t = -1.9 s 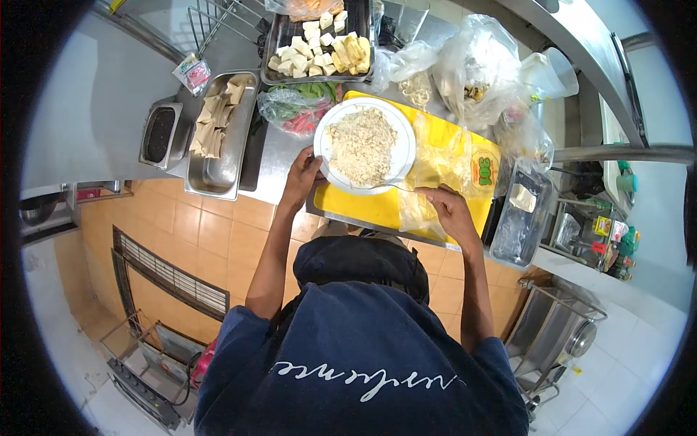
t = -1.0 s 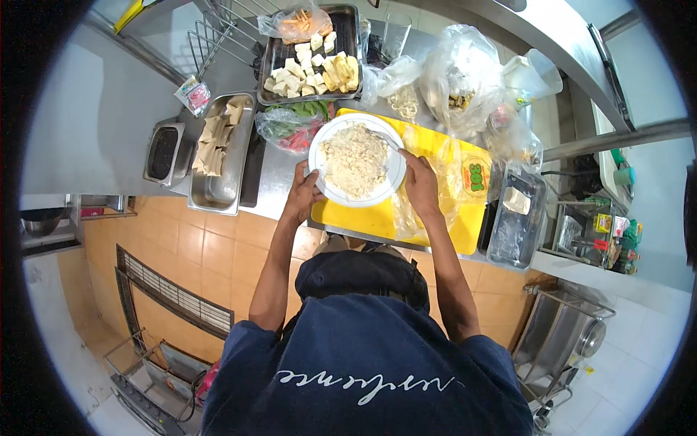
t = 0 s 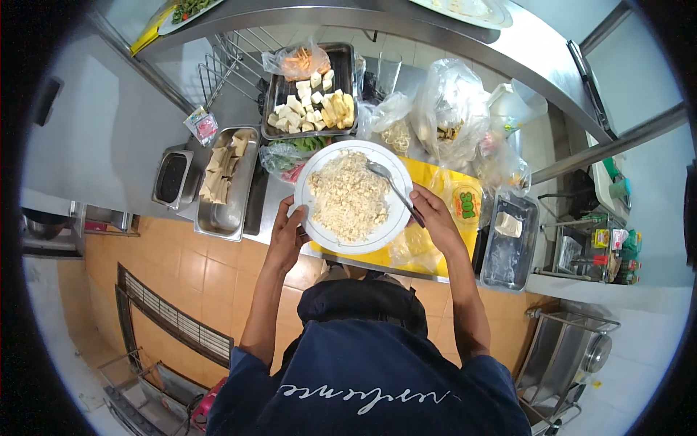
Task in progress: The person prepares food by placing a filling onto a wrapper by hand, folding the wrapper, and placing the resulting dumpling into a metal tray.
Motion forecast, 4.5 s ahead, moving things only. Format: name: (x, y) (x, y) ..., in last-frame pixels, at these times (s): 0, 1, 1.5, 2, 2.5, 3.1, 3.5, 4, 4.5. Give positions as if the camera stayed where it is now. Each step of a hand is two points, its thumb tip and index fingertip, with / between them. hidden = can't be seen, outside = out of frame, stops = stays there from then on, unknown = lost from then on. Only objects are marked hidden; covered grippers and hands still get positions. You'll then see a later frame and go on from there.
white plate of crumbled tofu filling: (354, 196) (272, 58) (277, 13) (285, 2) outside stops
metal fork: (395, 187) (393, 41) (379, 14) (380, 8) outside outside outside outside hidden
clear plastic bag: (423, 234) (423, 234) (423, 234) (423, 234) (423, 234) (423, 234) (423, 234) (423, 234) (422, 219)
left hand: (301, 208)/(302, 199) (183, 103)/(205, 71) (199, 43)/(221, 30) (215, 31)/(232, 24) (246, 24)/(249, 15) (252, 15)/(245, 6) (262, 66)/(255, 51) (368, 205)/(365, 193) (375, 214)/(372, 188)
right hand: (415, 191)/(404, 185) (394, 34)/(365, 34) outside/(355, 10) outside/(353, 2) outside/(353, 4) (425, 139)/(409, 131) (429, 233)/(421, 228) (452, 240)/(447, 233) (463, 237)/(456, 228)

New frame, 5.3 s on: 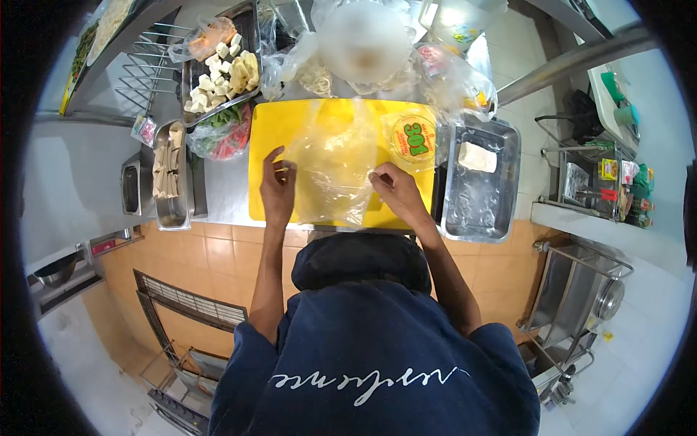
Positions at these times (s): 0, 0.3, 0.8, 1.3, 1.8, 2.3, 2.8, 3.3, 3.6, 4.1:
plastic wrapper with green 301 logo: (415, 140) (415, 140) (413, 135) (396, 144) (399, 144) (424, 128) (369, 21) (366, 38) (361, 33) (361, 33)
left hand: (292, 167)/(281, 151) (285, 169)/(275, 155) (288, 171)/(274, 153) (282, 172)/(270, 156) (279, 168)/(269, 152) (278, 147)/(270, 130) (331, 58)/(327, 42) (318, 79)/(316, 58) (291, 155)/(281, 142) (312, 151)/(313, 138)
right hand: (371, 178)/(376, 179) (382, 176)/(386, 167) (419, 160)/(418, 152) (411, 174)/(411, 160) (419, 134)/(426, 120) (457, 132)/(458, 110) (391, 31)/outside (365, 68)/(356, 51) (368, 111)/(372, 104) (353, 160)/(355, 140)

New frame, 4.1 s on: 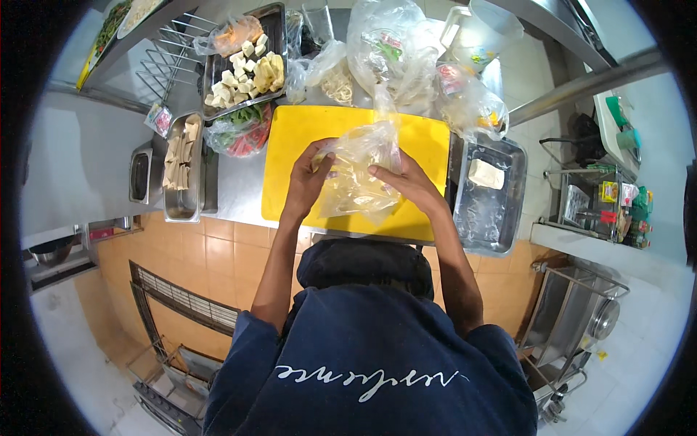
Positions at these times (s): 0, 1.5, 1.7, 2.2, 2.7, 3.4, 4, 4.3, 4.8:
clear plastic bag: (359, 170) (423, 127) (428, 85) (378, 46) (372, 47) (379, 53) (387, 53) stops
left hand: (333, 156)/(334, 143) (330, 98)/(335, 94) (350, 68)/(355, 55) (348, 68)/(346, 52) (348, 72)/(345, 52) (345, 82)/(344, 59) (282, 152)/(282, 135) (286, 172)/(284, 158) (320, 171)/(320, 156)
right hand: (372, 168)/(374, 150) (439, 125)/(438, 122) (446, 86)/(446, 83) (393, 49)/(397, 40) (375, 48)/(382, 29) (372, 57)/(380, 47) (405, 129)/(405, 117) (398, 180)/(400, 169) (424, 197)/(423, 187)

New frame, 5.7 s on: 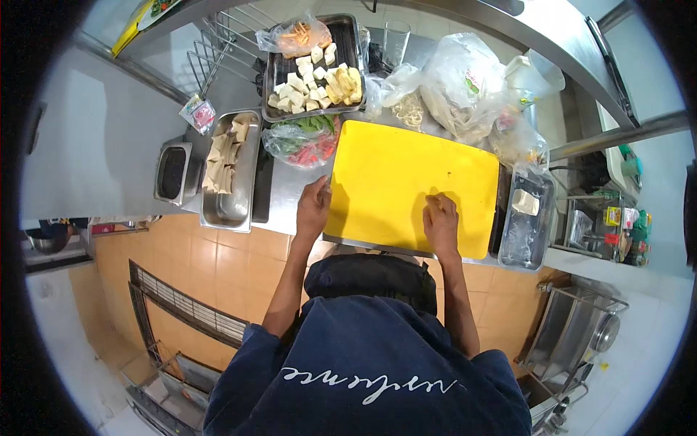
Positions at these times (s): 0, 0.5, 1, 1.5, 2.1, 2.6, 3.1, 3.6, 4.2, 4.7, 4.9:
left hand: (328, 192)/(325, 178) (324, 191)/(327, 177) (316, 184)/(318, 174) (305, 170)/(308, 160) (311, 185)/(313, 177) (340, 190)/(342, 180) (379, 187)/(382, 180) (391, 198)/(393, 191) (429, 226)/(429, 215) (441, 226)/(440, 213) (429, 216)/(430, 205)
right hand: (427, 210)/(429, 198) (407, 216)/(411, 203) (400, 209)/(405, 196) (383, 193)/(385, 181) (403, 205)/(403, 194) (434, 211)/(435, 207) (443, 237)/(445, 232) (441, 249)/(441, 245) (474, 269)/(472, 263) (480, 273)/(479, 266) (473, 263)/(472, 255)

